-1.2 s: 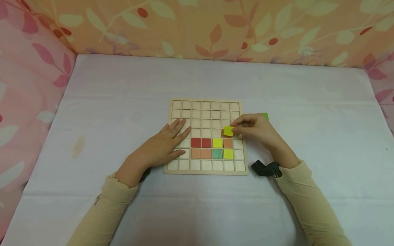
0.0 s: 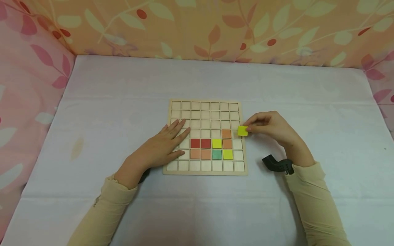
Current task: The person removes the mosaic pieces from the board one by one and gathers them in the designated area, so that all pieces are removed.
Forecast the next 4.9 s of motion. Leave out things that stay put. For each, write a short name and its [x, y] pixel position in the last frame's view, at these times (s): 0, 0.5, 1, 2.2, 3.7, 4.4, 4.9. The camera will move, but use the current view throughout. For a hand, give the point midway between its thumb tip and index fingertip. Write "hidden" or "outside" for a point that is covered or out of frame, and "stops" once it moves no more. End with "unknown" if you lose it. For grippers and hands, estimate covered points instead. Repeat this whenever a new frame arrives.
yellow square tile: [243, 131] [247, 130] [250, 135] [272, 129] stops
right hand: [246, 128] [250, 128] [254, 132] [275, 126] [278, 124] [278, 124] [275, 123]

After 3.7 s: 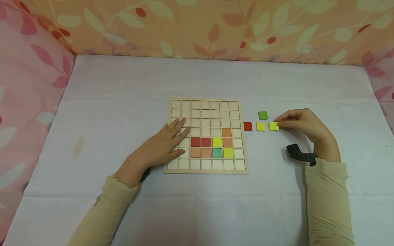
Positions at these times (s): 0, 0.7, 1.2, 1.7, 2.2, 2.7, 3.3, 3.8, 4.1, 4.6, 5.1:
right hand: [278, 123] [279, 122] [275, 121] [263, 123] [248, 127] [239, 129] [232, 131] stops

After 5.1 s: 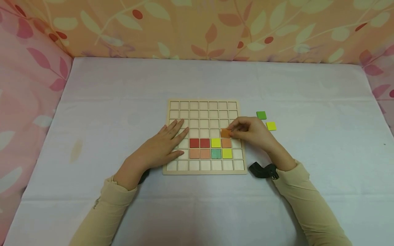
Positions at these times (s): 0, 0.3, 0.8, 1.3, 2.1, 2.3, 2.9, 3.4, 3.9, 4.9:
orange square tile: [226, 133] [226, 133] [229, 132] [231, 131] [237, 128] [238, 128] [241, 126] [244, 124] [246, 124] [250, 122]
right hand: [229, 133] [230, 132] [232, 131] [234, 129] [240, 125] [241, 125] [244, 123] [247, 122] [250, 121] [253, 119]

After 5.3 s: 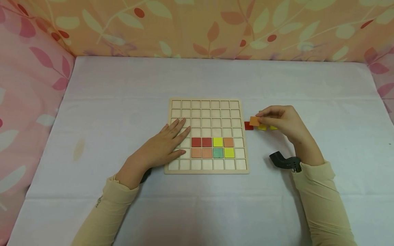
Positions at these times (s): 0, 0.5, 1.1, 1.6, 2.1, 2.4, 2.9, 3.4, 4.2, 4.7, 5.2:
orange square tile: [254, 121] [257, 120] [263, 119] [269, 117] [273, 117] [275, 117] [281, 118] [286, 122] [285, 124] stops
right hand: [258, 118] [260, 117] [266, 115] [272, 114] [275, 113] [278, 113] [284, 114] [288, 118] [289, 119] [285, 117] [267, 118]

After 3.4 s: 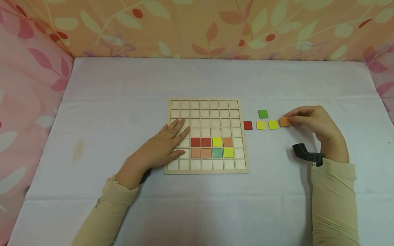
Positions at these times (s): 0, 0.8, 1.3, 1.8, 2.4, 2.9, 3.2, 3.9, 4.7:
right hand: [288, 118] [288, 118] [284, 116] [266, 118] [248, 124] [231, 133] [222, 137] [208, 140] [196, 141]

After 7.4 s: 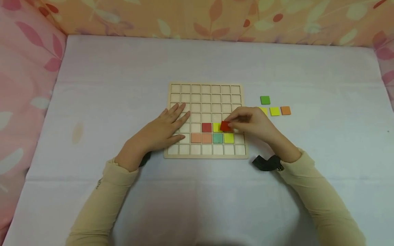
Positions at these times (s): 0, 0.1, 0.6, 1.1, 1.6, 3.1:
red square tile: [226, 126] [228, 127] [230, 128] [232, 128] [242, 129] [252, 126]
right hand: [226, 124] [228, 125] [232, 125] [234, 125] [244, 126] [255, 124]

